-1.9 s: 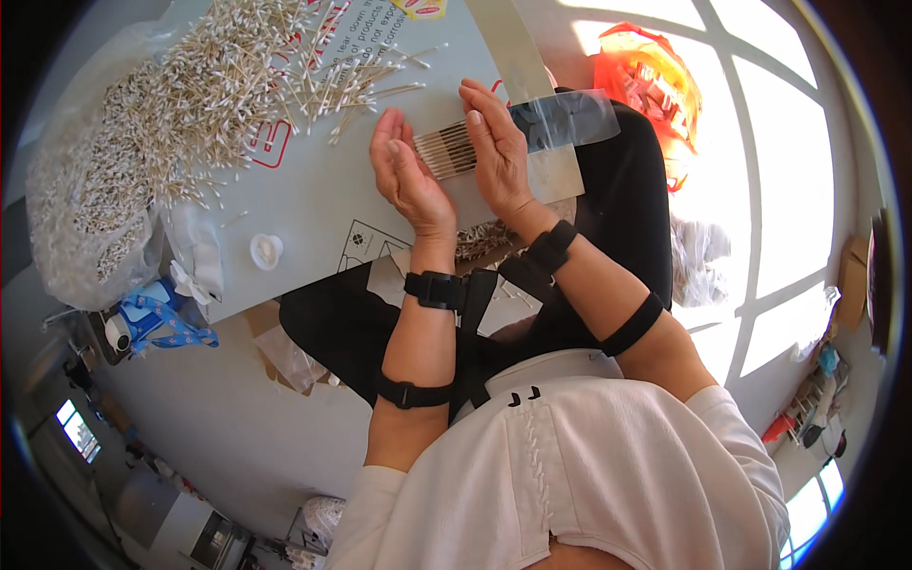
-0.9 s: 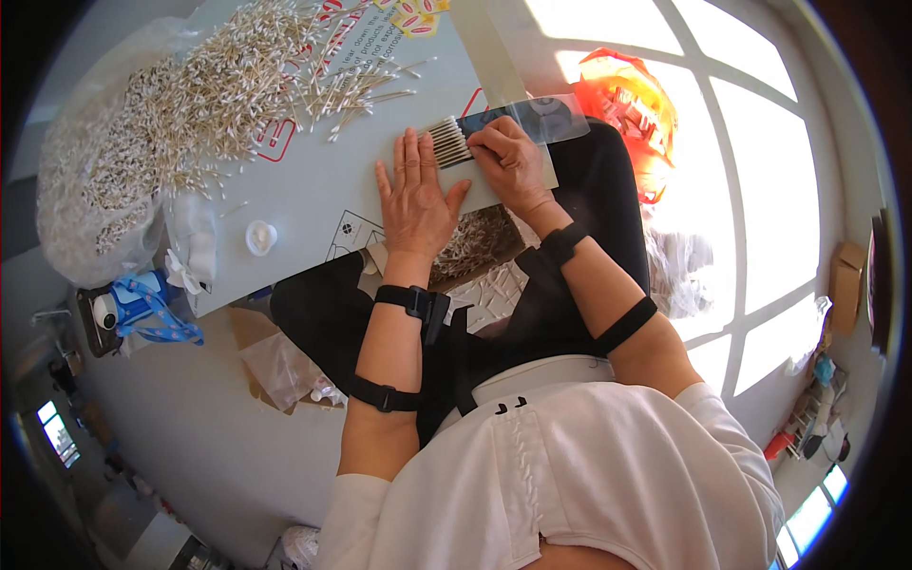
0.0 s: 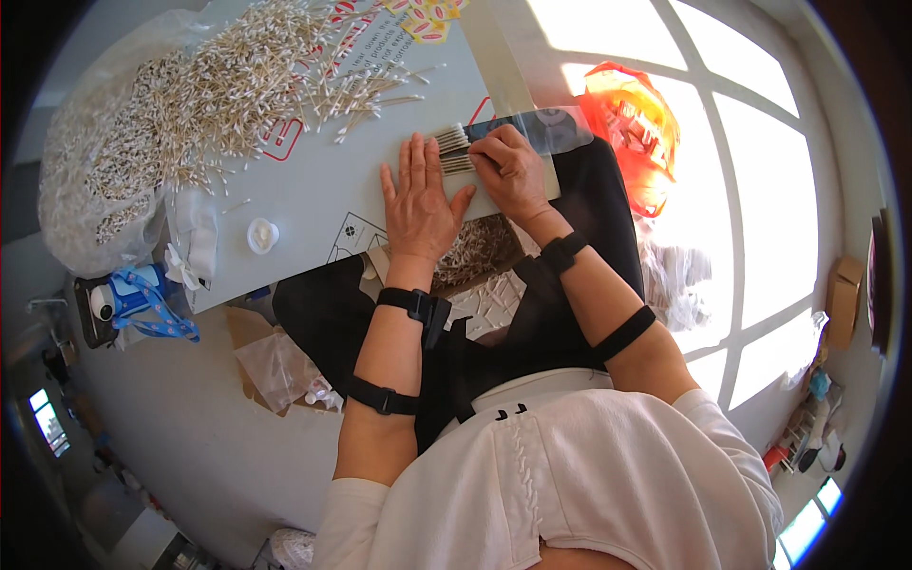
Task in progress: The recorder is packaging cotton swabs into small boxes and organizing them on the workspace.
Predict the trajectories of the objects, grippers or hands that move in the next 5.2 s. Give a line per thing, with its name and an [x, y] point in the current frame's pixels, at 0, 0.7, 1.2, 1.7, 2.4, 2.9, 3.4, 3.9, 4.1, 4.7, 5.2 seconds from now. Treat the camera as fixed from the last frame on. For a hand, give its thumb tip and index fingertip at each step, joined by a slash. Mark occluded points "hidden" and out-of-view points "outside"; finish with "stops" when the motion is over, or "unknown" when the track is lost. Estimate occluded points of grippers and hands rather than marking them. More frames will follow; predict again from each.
right hand: [477, 155]/[473, 146] [471, 147]/[470, 143] [473, 140]/[468, 131] [492, 166]/[488, 159] [483, 171]/[481, 163] [480, 171]/[479, 162] [479, 167]/[480, 163] [475, 158]/[476, 148] [476, 154]/[475, 142] [472, 146]/[470, 138] [428, 101]/[430, 97]

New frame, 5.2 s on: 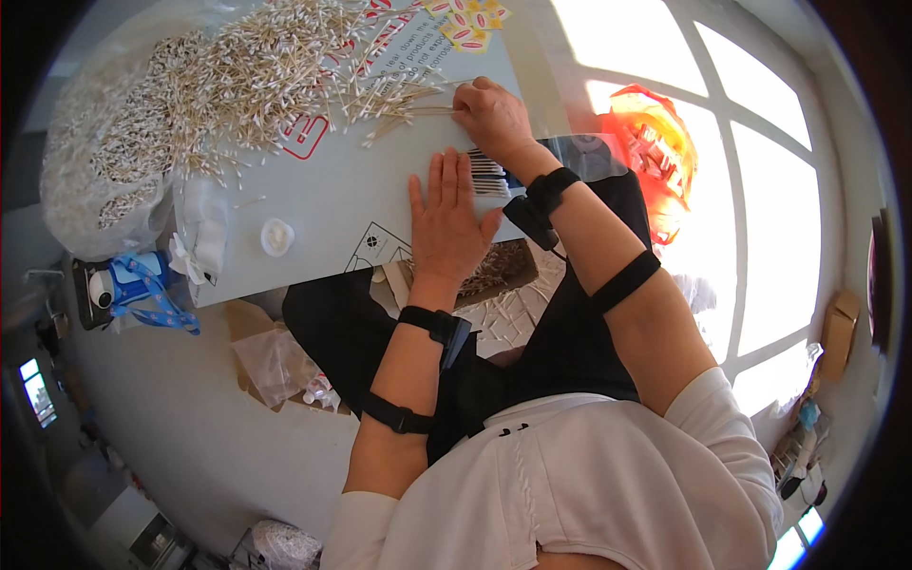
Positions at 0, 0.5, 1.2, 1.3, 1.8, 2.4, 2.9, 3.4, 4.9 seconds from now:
row of cotton swabs: [480, 172] [481, 172] [480, 167] [475, 170] [496, 167] [514, 166] [512, 163] [518, 160] [536, 156]
dark strip with clear plastic sleeve: [560, 157] [560, 157] [560, 157] [560, 157] [560, 157] [611, 156] [619, 157] [558, 167] [530, 174]
single cotton swab: [433, 110] [476, 149] hidden hidden hidden hidden hidden hidden hidden
left hand: [499, 208]/[461, 155] [498, 206]/[460, 154] [481, 185]/[452, 139] [460, 167]/[428, 129] [464, 142]/[450, 116] [519, 189]/[496, 133] [518, 193]/[500, 140] [526, 189]/[505, 136] [557, 186]/[527, 135]
right hand: [460, 111]/[462, 107] [489, 139]/[494, 136] [496, 174]/[489, 136] [512, 146]/[511, 114] [529, 129]/[514, 110] [547, 182]/[541, 129] [532, 178]/[525, 150] [548, 168]/[549, 169] [550, 151]/[557, 147]

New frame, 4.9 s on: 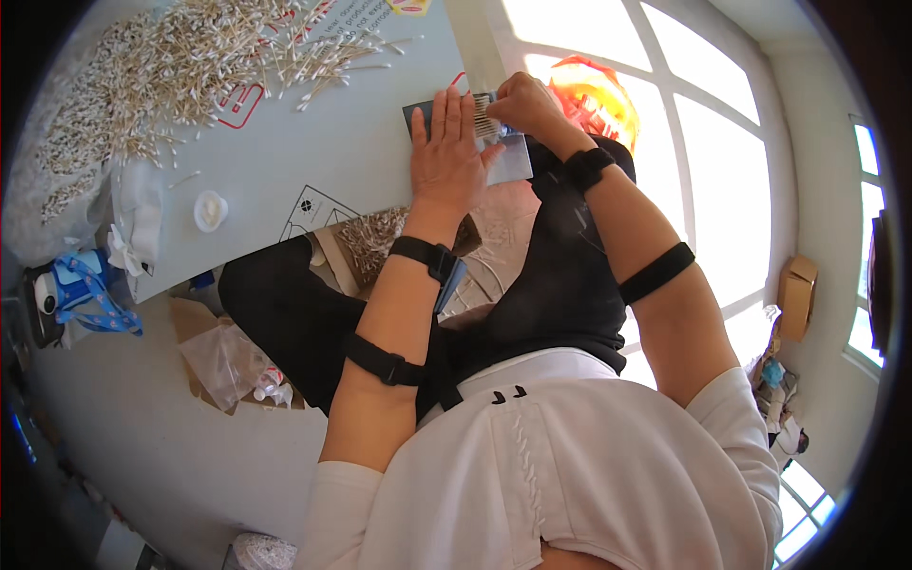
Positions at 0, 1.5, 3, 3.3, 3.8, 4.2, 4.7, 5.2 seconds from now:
dark strip with clear plastic sleeve: [470, 117] [527, 100] [529, 103] [526, 104] [509, 107] [502, 110] [503, 110] [498, 115]
left hand: [498, 144]/[467, 94] [438, 91]/[412, 68] [451, 78]/[424, 58] [438, 82]/[412, 62] [464, 82]/[439, 62] [479, 79]/[451, 59] [508, 144]/[476, 88] [506, 150]/[471, 88]
right hand: [491, 111]/[498, 108] [508, 106]/[507, 104] [503, 107]/[500, 106] [500, 110]/[502, 104] [487, 118]/[499, 107] [483, 120]/[497, 108] [508, 122]/[505, 110] [501, 106]/[492, 103]

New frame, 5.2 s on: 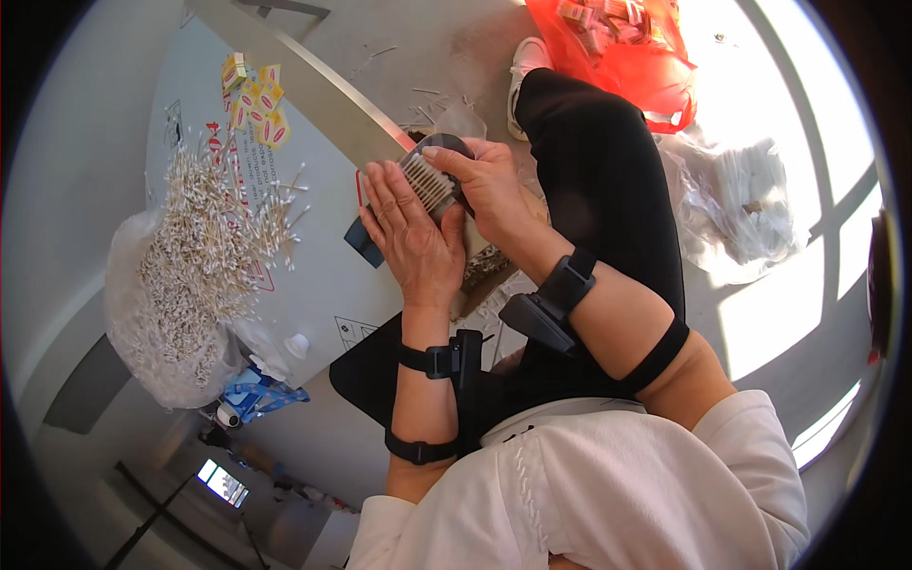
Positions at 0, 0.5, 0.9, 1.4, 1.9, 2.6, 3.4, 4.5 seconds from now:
row of cotton swabs: [426, 181] [426, 181] [421, 185] [419, 186] [421, 187] [422, 188] [405, 203] [410, 195]
dark strip with clear plastic sleeve: [416, 192] [413, 192] [421, 183] [419, 186] [421, 184] [418, 192] [397, 211] [400, 204]
left hand: [465, 200]/[384, 164] [452, 200]/[381, 167] [382, 205]/[373, 197] [379, 200]/[376, 194] [383, 194]/[381, 193] [362, 224]/[357, 223] [410, 284]/[404, 283] [357, 219]/[356, 221]
right hand: [427, 156]/[420, 154] [434, 149]/[429, 153] [426, 152]/[426, 145] [425, 166]/[426, 158] [427, 165]/[424, 160] [427, 164]/[425, 161] [423, 254]/[430, 249] [467, 147]/[480, 132]

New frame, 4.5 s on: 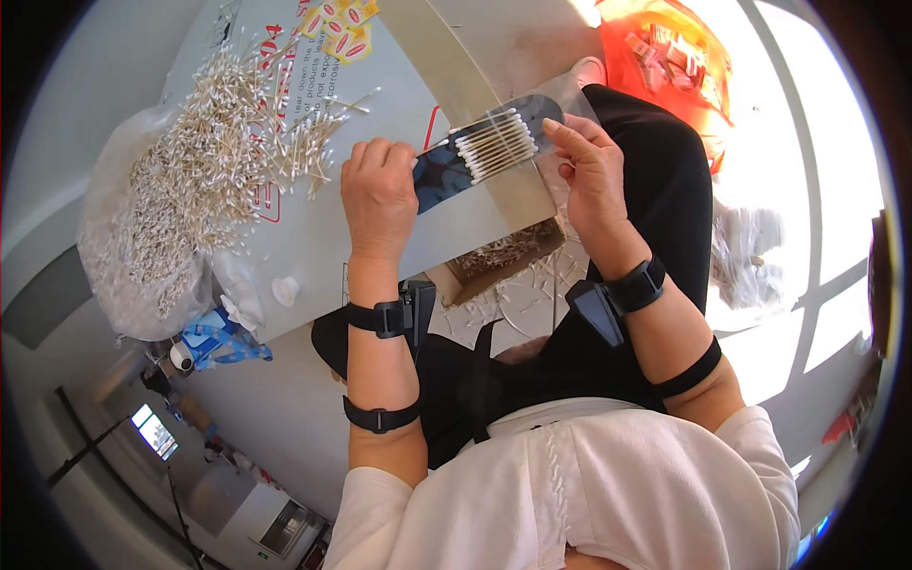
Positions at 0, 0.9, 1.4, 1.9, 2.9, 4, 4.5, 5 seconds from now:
dark strip with clear plastic sleeve: [482, 150] [499, 143] stops
left hand: [411, 160]/[411, 160] [450, 140]/[459, 131] [433, 157]/[430, 154] [427, 156]/[424, 139] [496, 171]/[427, 136] unknown
right hand: [553, 121]/[561, 115] [518, 113]/[517, 110] [523, 106]/[520, 110] [517, 108]/[515, 109] [511, 115]/[512, 110] [511, 118]/[510, 115] [522, 116]/[517, 124] [523, 119]/[515, 117]

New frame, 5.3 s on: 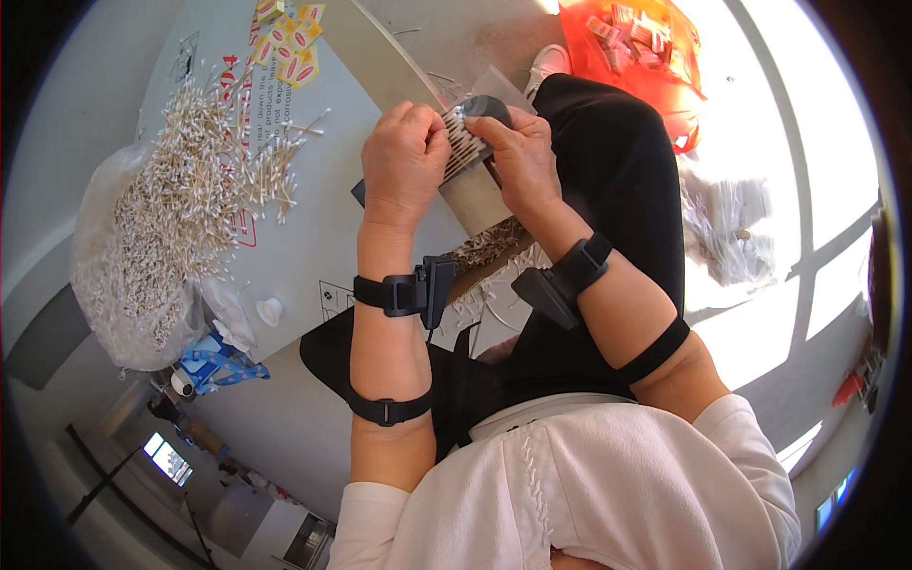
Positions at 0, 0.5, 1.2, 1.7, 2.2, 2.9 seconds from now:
left hand: [436, 129]/[434, 130] [368, 161]/[348, 130] [361, 176]/[352, 136] [375, 172]/[347, 146] [423, 188]/[420, 185] [427, 178]/[423, 181]
right hand: [468, 119]/[462, 117] [462, 104]/[462, 121] [481, 123]/[480, 128] [474, 128]/[477, 126] [460, 138]/[463, 124] [464, 134]/[467, 122]

